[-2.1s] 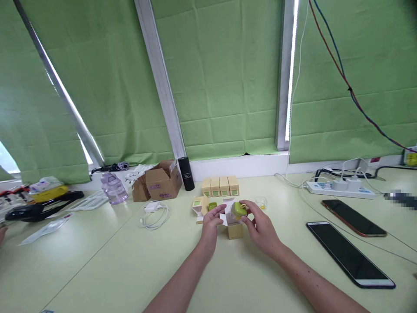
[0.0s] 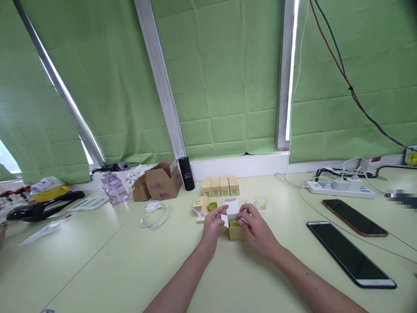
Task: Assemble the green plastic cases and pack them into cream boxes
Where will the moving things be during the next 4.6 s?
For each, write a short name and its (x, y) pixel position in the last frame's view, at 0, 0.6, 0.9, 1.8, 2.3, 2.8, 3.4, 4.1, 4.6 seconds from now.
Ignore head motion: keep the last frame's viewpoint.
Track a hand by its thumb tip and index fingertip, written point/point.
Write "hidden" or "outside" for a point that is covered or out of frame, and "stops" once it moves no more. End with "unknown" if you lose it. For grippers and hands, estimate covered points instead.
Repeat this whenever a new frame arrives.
left hand: (224, 224)/(229, 207) (224, 222)/(229, 207) (223, 219)/(228, 207) (235, 219)/(229, 208) stops
right hand: (242, 219)/(236, 223) (249, 214)/(245, 207) (251, 215)/(246, 206) (248, 214)/(246, 206) (244, 212)/(244, 207) (239, 215)/(241, 209) (238, 217)/(239, 210) (239, 217)/(240, 210) (241, 215)/(240, 210)

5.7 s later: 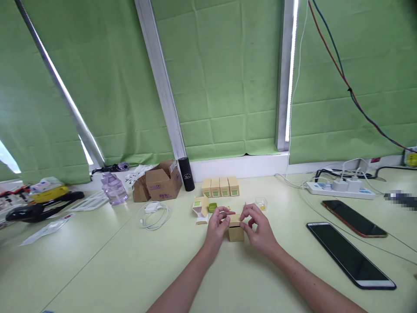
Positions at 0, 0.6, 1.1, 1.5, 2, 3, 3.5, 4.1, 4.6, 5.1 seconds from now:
cream cardboard box: (236, 230) (236, 230) (236, 230) (236, 230) (236, 230) (238, 224) (239, 222) (238, 222) (246, 186) (246, 190)
left hand: (232, 216)/(228, 213) (232, 220)/(229, 213) (231, 223)/(229, 213) (232, 224)/(230, 214) (232, 224)/(230, 214) (225, 217)/(225, 211) (224, 216)/(222, 214) (223, 218)/(222, 215) stops
right hand: (242, 222)/(241, 222) (242, 222)/(242, 222) (242, 219)/(242, 213) (242, 221)/(241, 214) (244, 229)/(239, 211) (249, 221)/(245, 206) (253, 221)/(249, 218) (243, 225)/(243, 207) (250, 188)/(252, 177) (252, 190)/(251, 185)

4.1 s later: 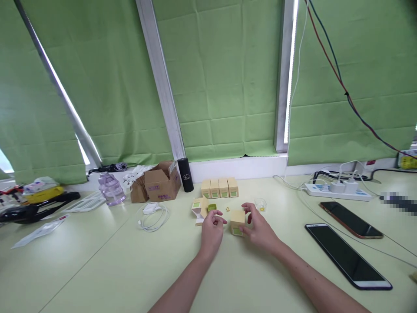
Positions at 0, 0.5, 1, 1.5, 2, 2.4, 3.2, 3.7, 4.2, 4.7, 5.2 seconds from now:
cream cardboard box: (237, 223) (245, 188) (245, 191) (245, 191) (241, 185) stops
green plastic case shell: (212, 207) (212, 207) (212, 207) (212, 207) (212, 207) (212, 207) (212, 207) (214, 207) (215, 209) (233, 219) (235, 218)
left hand: (223, 220)/(222, 216) (221, 221)/(223, 217) (224, 222)/(225, 218) (224, 222)/(226, 218) (226, 223)/(228, 219) (227, 225)/(228, 219) (225, 226)/(228, 223) (210, 216)/(213, 213) (210, 216)/(214, 216) (221, 232)/(229, 232) (228, 224)/(230, 215)
right hand: (242, 226)/(242, 209) (249, 190)/(251, 179) (251, 191)/(250, 186) (251, 198)/(247, 195) (242, 193)/(244, 188) (241, 192)/(243, 187) (241, 231)/(236, 229) (241, 233)/(236, 233) (242, 232)/(236, 229) (242, 230)/(236, 212) (241, 225)/(237, 209)

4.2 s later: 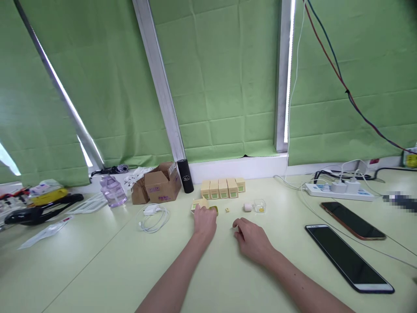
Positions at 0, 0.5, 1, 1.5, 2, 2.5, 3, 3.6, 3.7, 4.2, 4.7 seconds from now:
green plastic case shell: (214, 210) (231, 221) (233, 220) (233, 220) (233, 220) (233, 218) (233, 218) (230, 217) (231, 218) (231, 219) (234, 218)
left hand: (209, 217)/(214, 217) (220, 233)/(229, 234) (226, 225)/(229, 216) (226, 228)/(230, 215) (226, 227)/(230, 216) (225, 225)/(228, 214) (225, 223)/(226, 213) (225, 220)/(225, 218) (226, 220)/(226, 220) (225, 219)/(226, 226) (229, 225)/(230, 229)
right hand: (241, 234)/(235, 230) (241, 232)/(235, 213) (240, 227)/(236, 210) (240, 227)/(237, 208) (238, 226)/(239, 207) (237, 223)/(237, 212) (238, 219)/(236, 213) (237, 228)/(235, 208) (237, 228)/(234, 209) (236, 227)/(233, 214) (237, 223)/(236, 214)

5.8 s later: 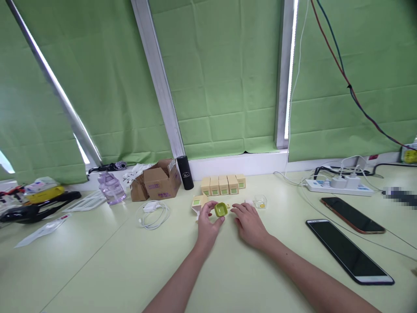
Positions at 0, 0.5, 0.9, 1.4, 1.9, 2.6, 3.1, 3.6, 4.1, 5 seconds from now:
green plastic case shell: (221, 210) (221, 210) (224, 212) (227, 215) (229, 216) (230, 216) (231, 217) (232, 220) stops
small yellow plastic insert: hidden hidden (238, 212) (241, 210) (244, 208) (241, 211) (237, 216) (234, 220) hidden hidden
left hand: (222, 217)/(217, 205) (223, 218)/(217, 206) (225, 220)/(220, 207) (227, 223)/(225, 209) (228, 225)/(227, 210) (229, 225)/(227, 210) (230, 227)/(230, 212) (231, 230)/(234, 215) stops
right hand: (240, 219)/(230, 212) (235, 215)/(227, 212) (242, 211)/(241, 213) (241, 209)/(239, 209) (247, 204)/(246, 213) (241, 211)/(240, 207) (238, 218)/(236, 217) (242, 220)/(234, 219) (242, 219)/(237, 222) (242, 221)/(236, 223)

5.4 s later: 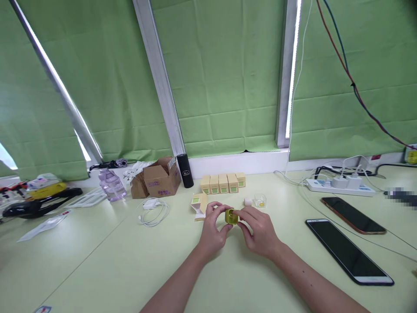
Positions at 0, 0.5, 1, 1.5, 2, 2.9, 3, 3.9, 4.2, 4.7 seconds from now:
left hand: (229, 226)/(232, 211) (230, 220)/(229, 207) (228, 215)/(229, 216) (227, 215)/(228, 219) (226, 214)/(227, 219) (225, 213)/(226, 220) (224, 213)/(225, 220) (229, 222)/(231, 207) stops
right hand: (243, 222)/(232, 214) (243, 221)/(233, 204) (241, 223)/(233, 211) (240, 223)/(232, 210) (239, 222)/(233, 209) (240, 221)/(234, 209) (240, 221)/(234, 208) (240, 221)/(231, 214) stops

